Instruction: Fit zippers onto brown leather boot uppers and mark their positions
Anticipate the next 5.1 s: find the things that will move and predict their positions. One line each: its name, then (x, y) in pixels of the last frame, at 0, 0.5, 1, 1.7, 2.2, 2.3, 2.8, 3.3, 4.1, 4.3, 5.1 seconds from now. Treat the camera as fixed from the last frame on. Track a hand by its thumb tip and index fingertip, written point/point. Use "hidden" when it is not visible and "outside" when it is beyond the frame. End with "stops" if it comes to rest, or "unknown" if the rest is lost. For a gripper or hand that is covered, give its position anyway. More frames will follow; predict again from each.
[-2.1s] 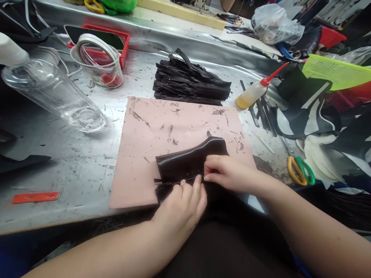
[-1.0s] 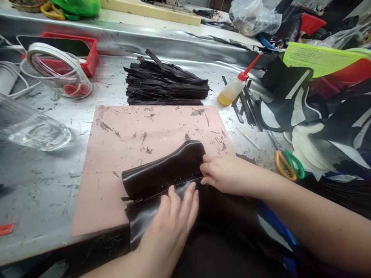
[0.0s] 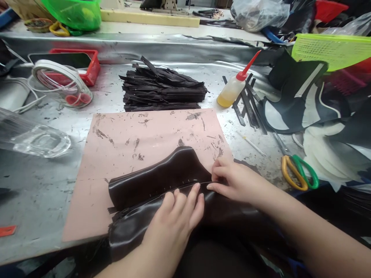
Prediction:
brown leather boot upper with zipper: (177, 189) (182, 184) (177, 184) (178, 196) (170, 187) (170, 188) (181, 189) (185, 201) (188, 198) (191, 195) (190, 194)
clear plastic bottle with white cap: (28, 137) (28, 137) (28, 137) outside outside outside outside outside stops
left hand: (184, 220)/(201, 198) (188, 217)/(201, 196) (187, 214)/(200, 196) outside unknown
right hand: (212, 185)/(221, 187) (220, 181)/(227, 186) (202, 182)/(220, 171) (206, 184)/(213, 178) (200, 189)/(210, 171) (200, 189)/(210, 171) (203, 184)/(214, 173) (206, 183)/(218, 173) stops

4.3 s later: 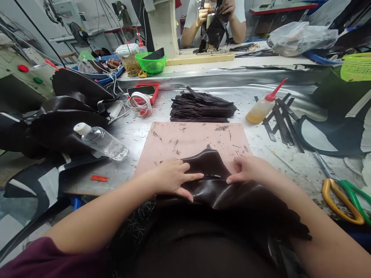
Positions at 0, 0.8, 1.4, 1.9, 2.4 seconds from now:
left hand: (190, 203)/(200, 175) (188, 201)/(197, 175) (188, 205)/(199, 176) (182, 202)/(190, 174) (175, 206)/(175, 184)

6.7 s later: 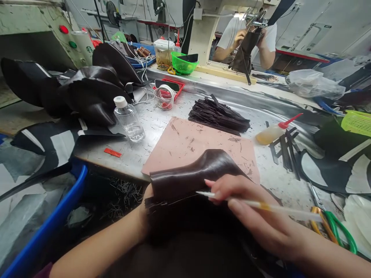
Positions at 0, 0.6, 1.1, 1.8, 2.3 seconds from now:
brown leather boot upper with zipper: (203, 181) (196, 184) (195, 184) (195, 185) hidden
thin white marking pen: (261, 205) (242, 204) (240, 204) (239, 207) (241, 210)
left hand: (173, 189)/(178, 180) (181, 185)/(186, 184) (182, 180)/(188, 181) (181, 180)/(189, 182) unknown
right hand: (228, 205)/(216, 205) (213, 198)/(205, 198) (213, 200)/(204, 196) (211, 201)/(204, 201) (213, 204)/(205, 208)

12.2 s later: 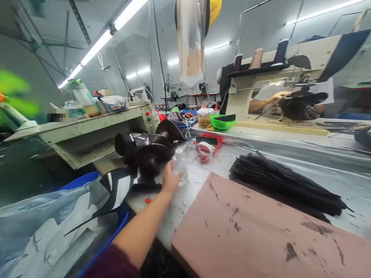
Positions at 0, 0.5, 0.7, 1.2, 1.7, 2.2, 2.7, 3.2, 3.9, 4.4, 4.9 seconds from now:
clear plastic bottle with white cap: (180, 166) (186, 152) stops
boot upper with black and white lining: (122, 185) (116, 195) (125, 188) (236, 229) (248, 234) (233, 216) (221, 178) stops
left hand: (182, 173)/(174, 161) (145, 188)/(145, 173) (118, 185)/(126, 177) (253, 276)/(277, 259) (251, 276)/(275, 255) (230, 241)/(256, 235) (235, 197)/(254, 181) (259, 178)/(270, 173) (256, 178)/(271, 171) (258, 177)/(271, 172) (266, 181)/(271, 175)

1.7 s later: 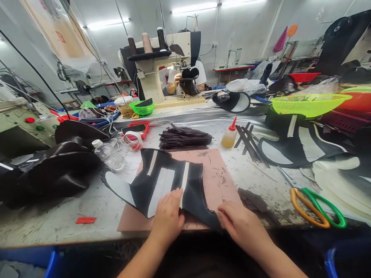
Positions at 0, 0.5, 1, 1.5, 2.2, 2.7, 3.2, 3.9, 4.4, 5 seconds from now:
boot upper with black and white lining: (163, 189) (159, 185) (140, 163) (143, 164) stops
small bunch of dark zippers: hidden hidden hidden hidden hidden (188, 147) (188, 148) (217, 147) (235, 139) (264, 124)
left hand: (174, 212)/(182, 190) (160, 202)/(175, 186) (154, 170)/(163, 152) (174, 149)/(180, 142) (174, 149)/(180, 141) (174, 149)/(181, 141) (179, 149)/(181, 143) (179, 148)/(181, 141) (190, 141)/(189, 134) (204, 185)/(201, 175)
right hand: (222, 210)/(219, 216) (226, 204)/(221, 208) (185, 141)/(184, 139) (185, 143)/(185, 144) (180, 144)/(182, 143) (183, 145)/(184, 144) (184, 148)/(185, 148) (215, 140)/(217, 148) unknown

